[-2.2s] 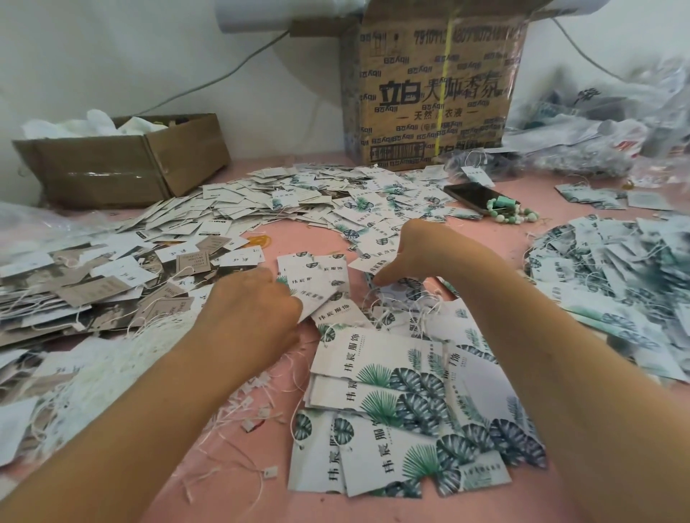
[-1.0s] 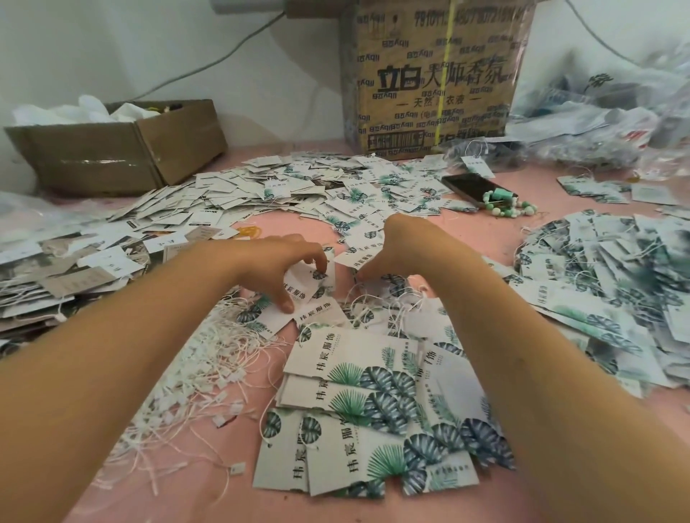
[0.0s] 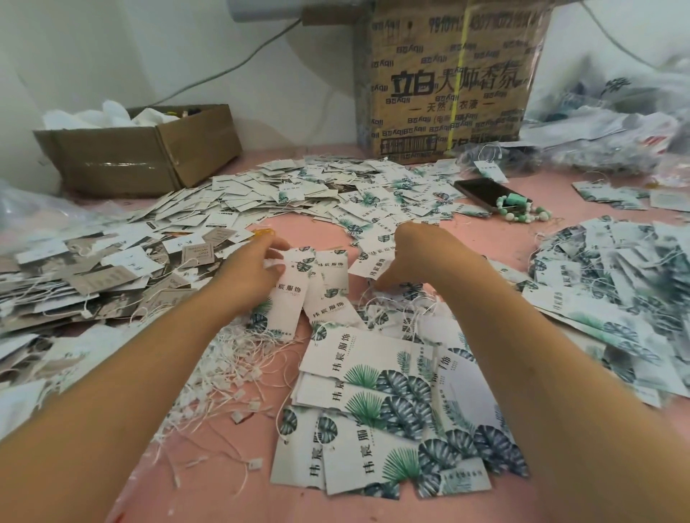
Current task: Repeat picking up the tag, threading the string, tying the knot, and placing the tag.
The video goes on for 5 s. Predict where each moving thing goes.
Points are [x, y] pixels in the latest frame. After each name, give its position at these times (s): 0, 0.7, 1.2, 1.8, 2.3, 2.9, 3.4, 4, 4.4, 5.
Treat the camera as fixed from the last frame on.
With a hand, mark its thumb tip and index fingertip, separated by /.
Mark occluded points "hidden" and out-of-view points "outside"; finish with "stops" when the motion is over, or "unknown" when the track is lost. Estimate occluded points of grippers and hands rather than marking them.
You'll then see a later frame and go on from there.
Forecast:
white leaf-print tag: [281, 293] [278, 289] [300, 277] [318, 275] [318, 270] [317, 273] [313, 271] [313, 272] [317, 274] [309, 271]
white tag string: hidden hidden hidden hidden hidden [321, 220] [317, 202] [317, 217] [312, 224] [299, 228]
left hand: [284, 261]/[292, 245] [280, 257]/[284, 233] [295, 258]/[295, 261] [302, 264]/[303, 253] [297, 253]/[307, 256] [295, 253]/[305, 246] [292, 253]/[300, 238] [295, 255]/[301, 232] [305, 251]/[311, 229] [290, 233]/[299, 229]
right hand: [374, 285]/[402, 261] [323, 250]/[338, 263] [366, 277]/[400, 257] [374, 209]/[384, 227] [338, 237]/[339, 257] [324, 214]/[315, 225] [328, 195]/[319, 206] [317, 216]/[320, 218] [311, 221]/[311, 224] [302, 217]/[293, 221]

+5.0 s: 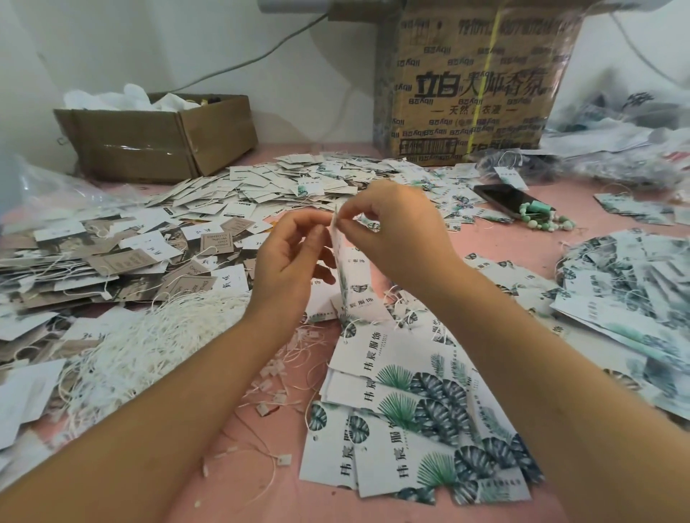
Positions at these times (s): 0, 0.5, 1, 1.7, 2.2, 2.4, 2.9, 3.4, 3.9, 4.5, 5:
white leaf-print tag: [341, 264] [324, 260] [308, 260] [327, 272] [337, 279] [338, 279] [340, 269] [358, 249] [359, 242] [440, 369] [440, 369]
white tag string: [333, 220] [339, 218] [350, 210] [347, 229] [353, 239] [353, 242] [348, 243] [369, 193] [369, 189] [388, 311] [390, 306]
left hand: [322, 225]/[333, 221] [297, 217]/[298, 220] [299, 206]/[296, 200] [348, 222]/[348, 222] [348, 229]/[355, 229] [352, 230]/[356, 230] [353, 220]/[346, 220] [339, 242]/[348, 229] [342, 213]/[338, 204] [318, 337]/[320, 331] [318, 334]/[321, 329]
right hand: [337, 209]/[327, 213] [357, 216]/[354, 221] [403, 195]/[391, 190] [348, 218]/[340, 208] [349, 223]/[345, 221] [350, 220]/[341, 216] [342, 219]/[343, 224] [388, 174]/[375, 172] [344, 199]/[361, 213] [377, 313]/[400, 322] [365, 269]/[392, 287]

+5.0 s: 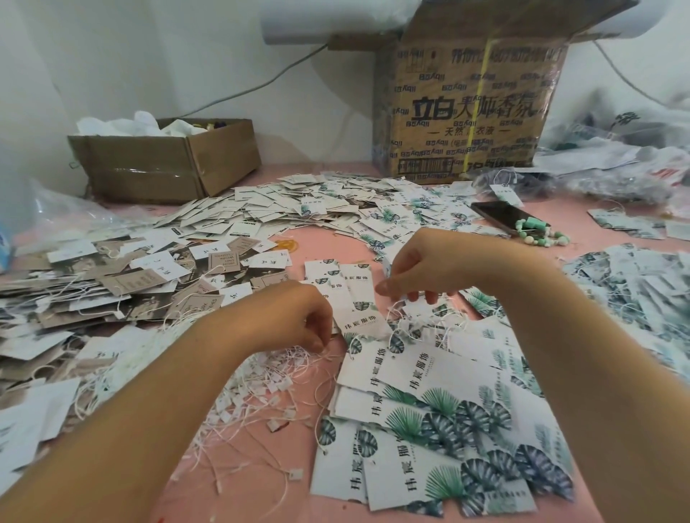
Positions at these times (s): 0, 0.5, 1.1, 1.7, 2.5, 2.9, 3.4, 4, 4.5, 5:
white tag string: hidden [327, 354] [338, 274] [368, 260] [422, 230] [369, 250] [435, 266] hidden hidden hidden
left hand: [324, 350]/[327, 345] [324, 351]/[325, 349] [347, 282]/[341, 266] [346, 286]/[347, 279] [293, 346]/[289, 354] [352, 307]/[352, 283] [339, 265]/[343, 284] [323, 291]/[309, 258] [344, 330]/[324, 278] [340, 330]/[327, 280]
right hand: [369, 286]/[396, 303] [368, 273]/[387, 296] [335, 274]/[341, 279] [390, 243]/[386, 250] [430, 227]/[430, 240] [377, 252]/[367, 250] [445, 262]/[450, 263] [402, 281]/[404, 251] [414, 294]/[405, 273] [416, 294]/[407, 272]

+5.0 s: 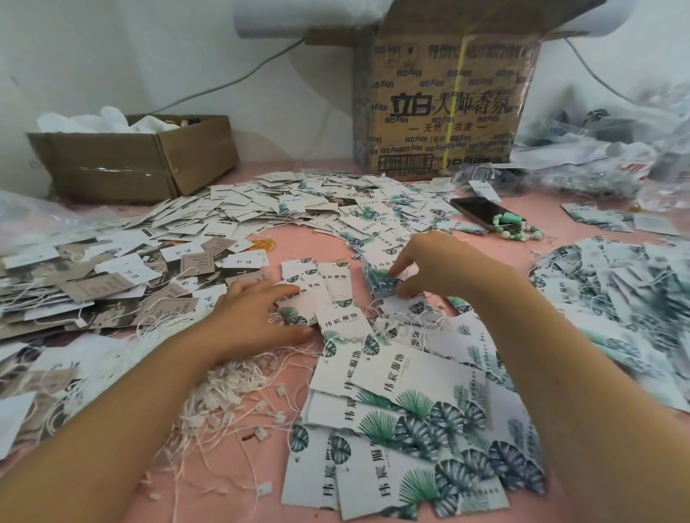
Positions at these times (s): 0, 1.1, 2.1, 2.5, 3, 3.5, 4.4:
white leaf-print tag: [301, 302] [302, 289] [326, 285] [328, 291] [318, 275] [321, 266] [300, 253]
white tag string: hidden [310, 239] [318, 250] [321, 253] [322, 255] [343, 227] [357, 199]
left hand: [317, 331]/[304, 280] [280, 251]/[276, 248] [324, 268]/[336, 259] [326, 270]/[336, 270] [326, 262]/[331, 257] [334, 265]/[289, 197] [301, 242]/[303, 224]
right hand: [393, 292]/[384, 270] [347, 225]/[336, 230] [317, 233]/[300, 241] [321, 234]/[293, 242] [320, 240]/[321, 241] [337, 222]/[341, 215] [365, 182]/[367, 188]

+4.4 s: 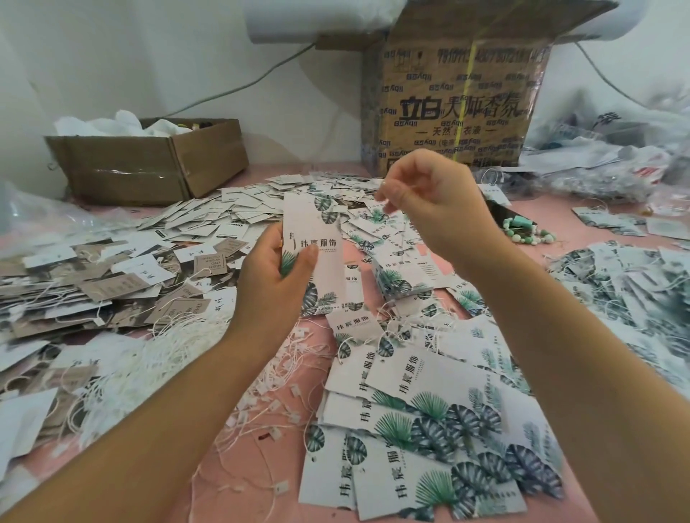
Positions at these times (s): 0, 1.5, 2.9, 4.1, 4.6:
white leaf-print tag: [315, 254] [334, 249] [303, 273] [316, 300] [317, 301]
white tag string: [372, 202] [353, 195] [317, 219] [330, 241] [330, 245]
left hand: [315, 244]/[318, 227] [341, 236]/[354, 182] [252, 211]/[251, 208] [338, 238]/[318, 223] [340, 243]/[324, 225]
right hand: [380, 186]/[383, 191] [347, 189]/[348, 191] [378, 216]/[383, 230] [335, 229]/[327, 230] [331, 236]/[335, 233]

